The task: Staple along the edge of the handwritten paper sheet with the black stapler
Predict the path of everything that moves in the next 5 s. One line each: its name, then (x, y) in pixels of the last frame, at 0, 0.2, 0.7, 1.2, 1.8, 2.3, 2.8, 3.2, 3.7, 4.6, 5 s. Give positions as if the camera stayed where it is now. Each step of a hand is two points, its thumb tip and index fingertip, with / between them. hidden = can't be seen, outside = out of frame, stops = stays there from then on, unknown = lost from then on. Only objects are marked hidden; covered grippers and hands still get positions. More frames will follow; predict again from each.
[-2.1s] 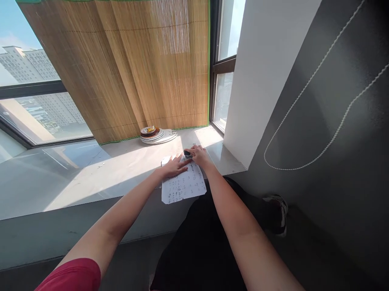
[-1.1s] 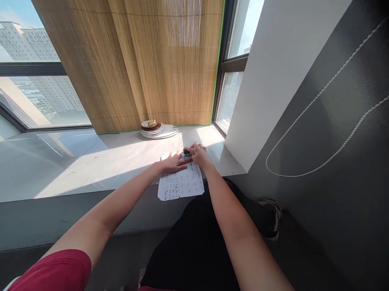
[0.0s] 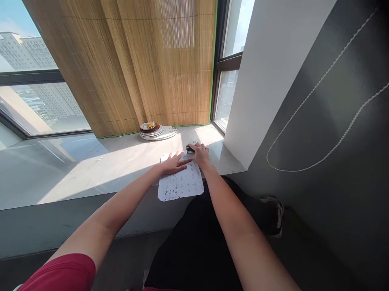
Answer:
black stapler: (191, 150) (197, 147) (195, 144) (186, 154) (149, 163) (149, 163) (149, 163) (149, 163) (149, 163) (180, 155) (176, 158)
left hand: (187, 167)/(191, 161) (187, 167)/(190, 158) (176, 153)/(178, 148) (123, 165)/(120, 161) (124, 164)/(121, 163) (124, 165)/(121, 163) (124, 165)/(120, 163) (124, 166)/(120, 163) (150, 164)/(155, 162) (173, 165)/(173, 157) (174, 165)/(174, 157)
right hand: (196, 154)/(187, 146) (200, 151)/(198, 144) (193, 149)/(196, 149) (186, 160)/(188, 157) (199, 150)/(196, 148) (173, 151)/(172, 146) (149, 156)/(148, 150) (149, 156)/(147, 150) (181, 150)/(180, 145) (181, 162)/(181, 158) (185, 158)/(179, 153)

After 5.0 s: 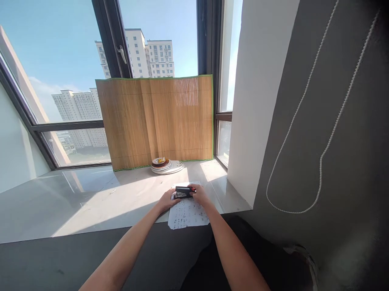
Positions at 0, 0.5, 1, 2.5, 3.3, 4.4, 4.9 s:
black stapler: (184, 192) (187, 191) (187, 190) (173, 195) (182, 196) (188, 192) (188, 192)
left hand: (182, 199)/(182, 192) (180, 197)/(181, 194) (181, 199)/(177, 187) (167, 189)/(170, 189) (182, 194)/(180, 201) (165, 188)/(167, 186) (166, 190)/(167, 193)
right hand: (192, 193)/(186, 188) (197, 186)/(194, 192) (198, 185)/(196, 193) (179, 196)/(177, 198) (181, 199)/(178, 196) (207, 182)/(204, 178) (188, 183)/(190, 182)

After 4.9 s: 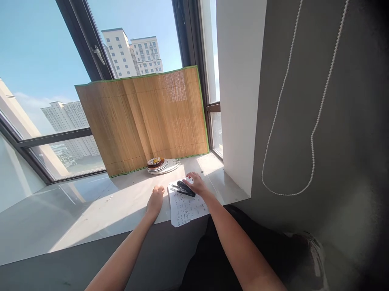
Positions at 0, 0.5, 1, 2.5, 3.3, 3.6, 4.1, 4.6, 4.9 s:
black stapler: (185, 189) (182, 189) (181, 191) (184, 190) (183, 196) (180, 195) (196, 185) stops
left hand: (163, 190)/(165, 193) (168, 190)/(171, 190) (169, 193)/(172, 193) (172, 194)/(175, 193) (175, 199)/(175, 193) (173, 196)/(174, 194) (167, 193)/(169, 196) (165, 195)/(169, 196) (145, 196)/(148, 195)
right hand: (184, 180)/(185, 179) (183, 192)/(183, 188) (182, 195)/(181, 189) unknown

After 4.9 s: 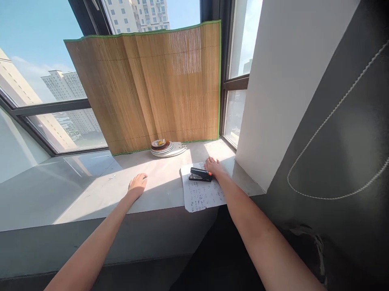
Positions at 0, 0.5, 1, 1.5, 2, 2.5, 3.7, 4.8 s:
black stapler: (200, 175) (200, 175) (200, 175) (194, 174) (192, 172) (213, 163) (206, 165) (219, 161)
left hand: (148, 179)/(151, 178) (144, 174)/(147, 178) (168, 178)/(172, 175) (186, 177)/(187, 178) (186, 177)/(186, 174) (187, 178)/(186, 173) (190, 181)/(189, 174) (185, 180)/(188, 174)
right hand: (205, 164)/(205, 159) (170, 170)/(172, 163) (194, 167)/(193, 160) (193, 173)/(193, 165) (196, 173)/(191, 166) (217, 166)/(212, 159) (209, 166)/(199, 163) (224, 164)/(221, 161)

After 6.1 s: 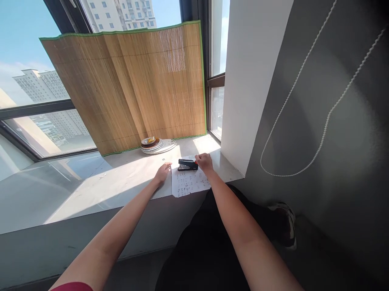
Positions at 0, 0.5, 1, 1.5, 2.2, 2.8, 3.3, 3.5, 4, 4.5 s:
black stapler: (188, 165) (188, 165) (185, 165) (174, 167) (186, 163) (192, 165) (192, 165) (193, 166) (189, 166) (189, 166)
left hand: (169, 169)/(173, 164) (167, 169)/(169, 162) (168, 167)/(170, 164) (169, 167)/(169, 163) (170, 163)/(172, 167) (176, 167)/(173, 175) (176, 167)/(170, 177) (175, 166)/(170, 177) (172, 163)/(174, 169) (164, 162)/(165, 160)
right hand: (197, 156)/(197, 165) (197, 158)/(197, 166) (186, 168)/(184, 164) (176, 167)/(170, 168) (188, 167)/(187, 161) (179, 167)/(173, 172) (175, 170)/(171, 173) (175, 168)/(172, 172) (208, 154)/(205, 155) (207, 153)/(206, 154)

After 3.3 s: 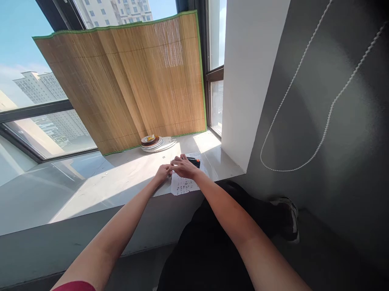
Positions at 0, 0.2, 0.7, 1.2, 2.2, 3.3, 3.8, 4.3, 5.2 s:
black stapler: (192, 162) (193, 163) (189, 163) (189, 163) (186, 161) (185, 163) (184, 163) (184, 163) (187, 160)
left hand: (175, 165)/(170, 174) (175, 164)/(170, 174) (172, 161)/(174, 166) (164, 160)/(165, 158) (174, 163)/(177, 162) (168, 159)/(170, 162) (174, 164)/(177, 162) (177, 166)/(178, 166) (177, 166)/(178, 162)
right hand: (175, 168)/(171, 171) (175, 166)/(172, 169) (208, 151)/(205, 151) (207, 149)/(206, 150) (182, 162)/(183, 159) (186, 163)/(184, 162) (186, 164)/(182, 162) (186, 164)/(183, 162) (187, 162)/(183, 157)

